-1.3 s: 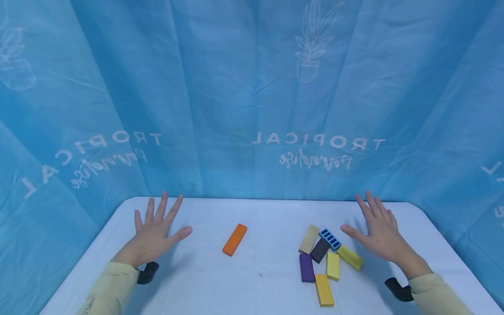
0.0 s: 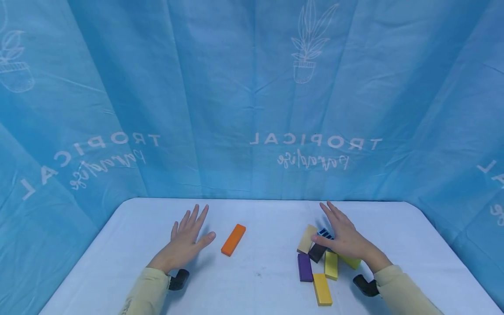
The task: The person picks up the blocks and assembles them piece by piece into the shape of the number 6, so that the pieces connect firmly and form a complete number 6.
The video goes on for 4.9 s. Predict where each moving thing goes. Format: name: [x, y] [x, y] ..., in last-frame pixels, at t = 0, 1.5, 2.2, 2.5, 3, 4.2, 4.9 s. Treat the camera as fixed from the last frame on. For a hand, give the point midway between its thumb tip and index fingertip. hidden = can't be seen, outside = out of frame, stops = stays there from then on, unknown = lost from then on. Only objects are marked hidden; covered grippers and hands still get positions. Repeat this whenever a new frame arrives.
beige wooden block: [307, 239] [305, 239] [305, 239] [304, 237] [304, 235] [295, 221] [282, 217]
left hand: [207, 218] [229, 238] stops
right hand: [310, 219] [299, 236] [298, 234] [297, 233] [297, 234] [288, 220] [275, 215]

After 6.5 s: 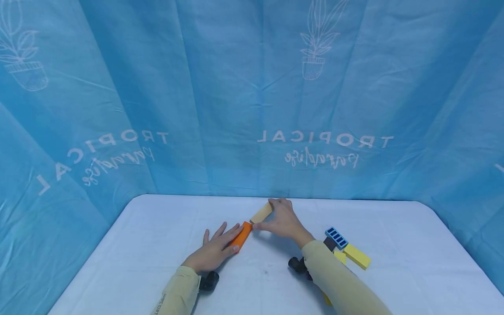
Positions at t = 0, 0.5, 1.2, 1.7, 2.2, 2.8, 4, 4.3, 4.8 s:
right hand: [257, 211] [253, 210] [251, 208] [252, 209] [252, 210] [253, 210] [259, 201] [266, 198] [286, 199]

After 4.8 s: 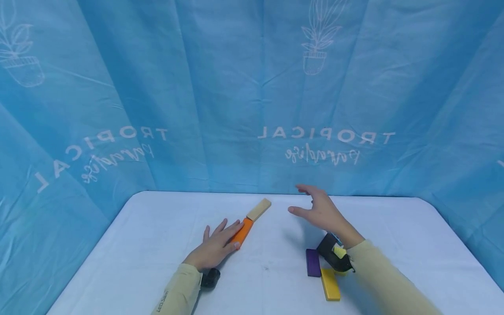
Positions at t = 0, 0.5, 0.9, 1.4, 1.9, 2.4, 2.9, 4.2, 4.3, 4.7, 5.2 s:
blue striped block: [337, 234] [337, 234] [337, 234] [337, 234] [337, 234] [336, 234] [337, 234] [334, 226] [333, 225] [327, 224] [317, 227]
right hand: [286, 196] [317, 207] [325, 215] [329, 225] [330, 233] [329, 235] [328, 235] [326, 226] [325, 226] [319, 223] [308, 226]

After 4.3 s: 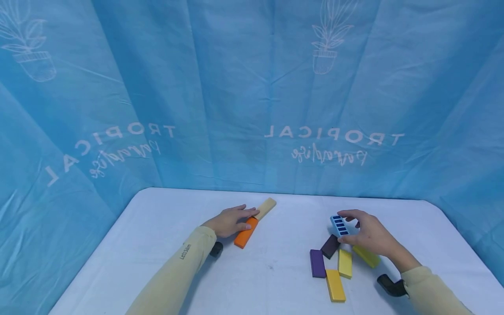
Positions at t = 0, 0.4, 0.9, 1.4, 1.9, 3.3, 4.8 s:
blue striped block: [339, 226] [334, 225] [323, 227] [310, 232] [294, 237] [257, 253] [239, 254]
right hand: [331, 226] [325, 224] [314, 226] [301, 230] [286, 235] [249, 251] [231, 254]

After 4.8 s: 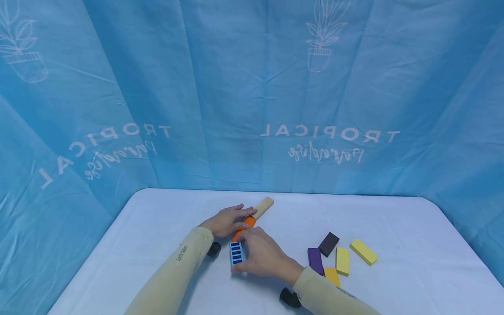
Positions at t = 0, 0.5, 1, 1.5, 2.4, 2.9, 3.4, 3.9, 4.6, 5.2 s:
right hand: [228, 254] [227, 255] [226, 256] [226, 258] [228, 259] [230, 259] [234, 255] [256, 246] [286, 245] [302, 248]

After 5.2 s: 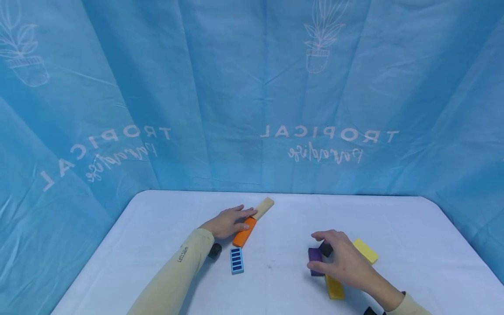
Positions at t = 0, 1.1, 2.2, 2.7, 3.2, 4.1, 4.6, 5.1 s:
purple block: [316, 260] [315, 260] [315, 258] [310, 256] [302, 254] [286, 260] [277, 266] [268, 273]
right hand: [302, 248] [303, 259] [304, 259] [300, 257] [292, 255] [276, 260] [267, 265] [257, 274]

